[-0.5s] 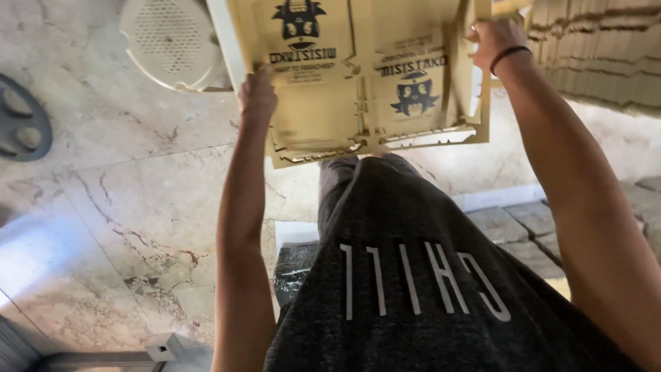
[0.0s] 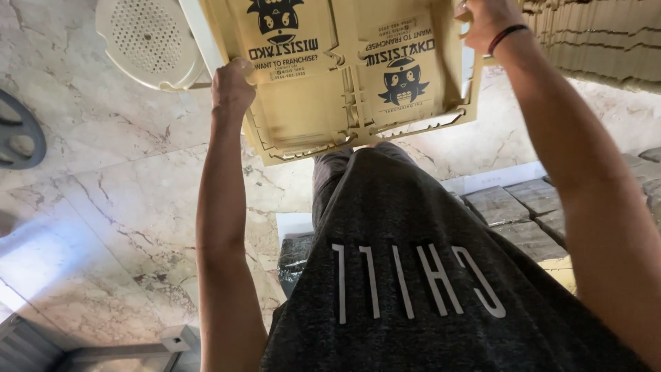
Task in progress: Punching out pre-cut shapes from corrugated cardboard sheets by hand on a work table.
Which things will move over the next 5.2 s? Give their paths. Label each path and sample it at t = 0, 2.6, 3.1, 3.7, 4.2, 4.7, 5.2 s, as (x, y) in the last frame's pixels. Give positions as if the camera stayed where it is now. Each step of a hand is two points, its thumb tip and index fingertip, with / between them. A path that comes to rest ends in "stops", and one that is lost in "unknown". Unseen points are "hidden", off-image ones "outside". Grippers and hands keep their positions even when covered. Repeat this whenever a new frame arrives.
die-cut cardboard sheet border: (346, 46) hidden (345, 29) (350, 34) stops
printed cardboard box blank: (287, 52) (279, 33) (286, 46) stops
printed cardboard box blank: (398, 36) (401, 23) stops
left hand: (240, 90)/(250, 66) (289, 77)/(281, 59) (256, 79)/(240, 31) (249, 64)/(228, 40) (248, 71)/(229, 19) (251, 73)/(256, 46) (250, 70)/(254, 49)

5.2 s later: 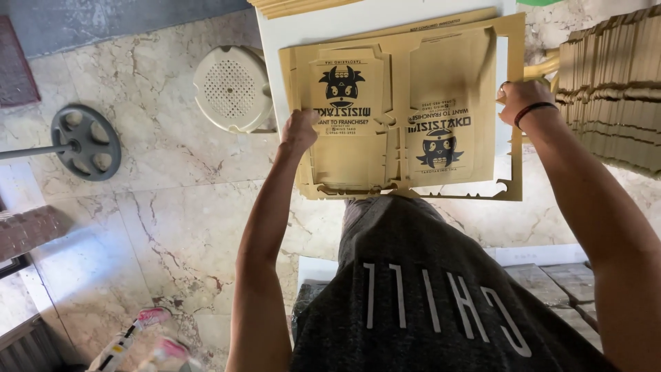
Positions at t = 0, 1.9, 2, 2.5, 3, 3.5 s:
die-cut cardboard sheet border: (399, 112) outside outside outside outside hidden
left hand: (311, 131)/(317, 117) outside outside outside (268, 64)/(234, 30) (322, 161)/(304, 151)
right hand: (506, 111)/(501, 100) outside outside outside outside (400, 167)/(399, 148)

